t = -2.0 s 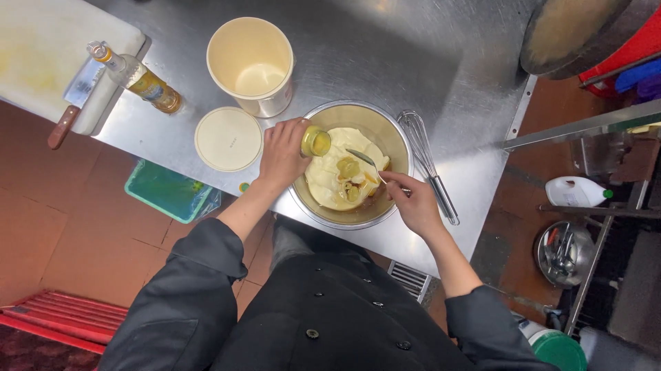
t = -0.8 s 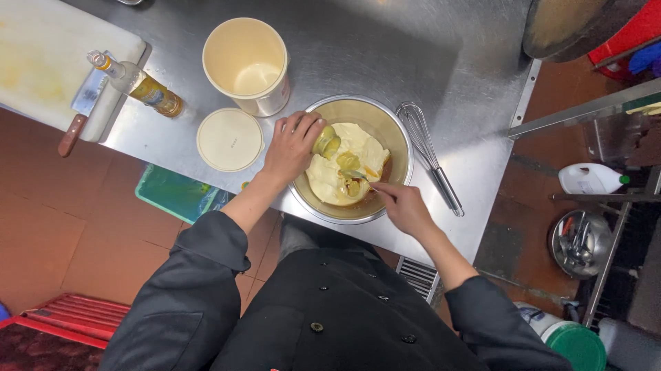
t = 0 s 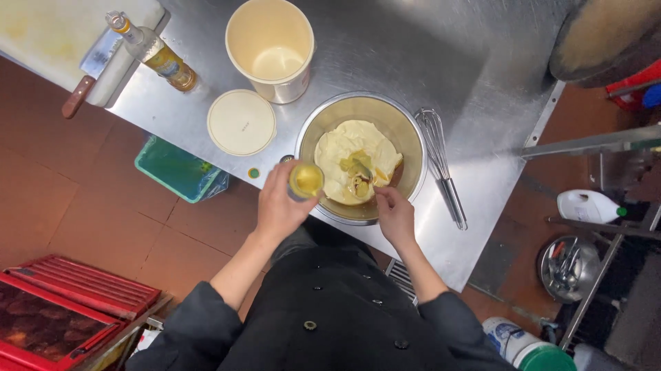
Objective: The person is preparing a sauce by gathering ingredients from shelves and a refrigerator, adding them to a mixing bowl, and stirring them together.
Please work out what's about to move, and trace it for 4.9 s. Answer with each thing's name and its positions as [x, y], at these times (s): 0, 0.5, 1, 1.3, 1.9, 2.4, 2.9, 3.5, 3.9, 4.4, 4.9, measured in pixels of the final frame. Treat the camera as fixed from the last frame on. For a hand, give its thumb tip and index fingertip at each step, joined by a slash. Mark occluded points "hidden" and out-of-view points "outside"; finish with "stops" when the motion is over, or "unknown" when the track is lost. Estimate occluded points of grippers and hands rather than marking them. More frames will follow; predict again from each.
small glass mustard jar: [305, 181] [387, 251] [409, 231] stops
metal spoon: [369, 177] [395, 167] [397, 165] [387, 159] [398, 168] [414, 176] [405, 178] [406, 179] [409, 187] [405, 189] [406, 182]
black jar lid: [286, 160] [286, 160] [286, 160] [286, 160] [286, 160] [286, 160] [286, 160] [286, 160] [292, 168] [275, 163] [415, 236]
left hand: [323, 192]/[303, 160] [383, 265]/[395, 231] [399, 242]/[405, 209] [376, 251]/[379, 236] [295, 188]/[295, 186] [287, 192]/[287, 189] [280, 193]/[279, 187] [276, 188]/[273, 176] [295, 178]/[294, 151] [282, 175]/[272, 152] [404, 248]/[415, 239]
right hand: [382, 193]/[378, 186] [410, 194]/[407, 181] [407, 180]/[406, 178] [396, 168]/[394, 170] [416, 188]/[417, 189] [428, 192]/[433, 198] [426, 193]/[430, 198] [427, 196]/[431, 201] stops

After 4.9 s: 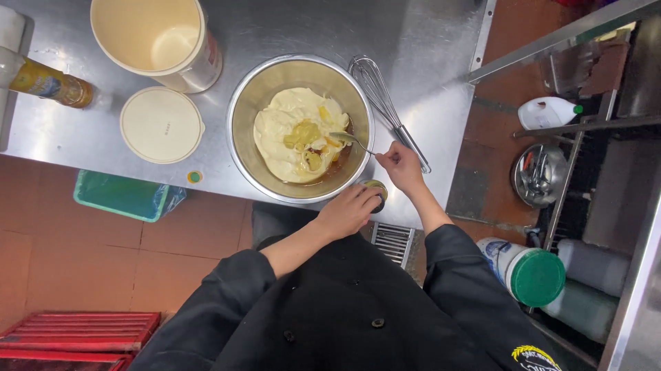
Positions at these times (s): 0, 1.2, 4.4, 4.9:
left hand: [370, 213]/[377, 201] [375, 212]/[388, 183] unknown
right hand: [380, 155]/[385, 160] [376, 153]/[381, 159] [524, 208]/[518, 208] [524, 219]/[515, 221]

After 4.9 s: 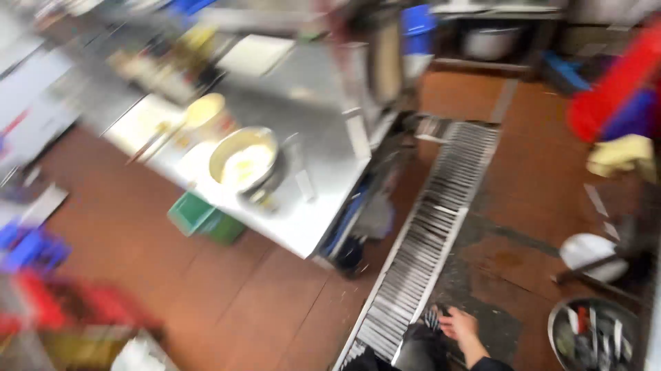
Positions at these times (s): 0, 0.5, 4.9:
right hand: [444, 312]/[439, 317] [366, 335]/[369, 336] unknown

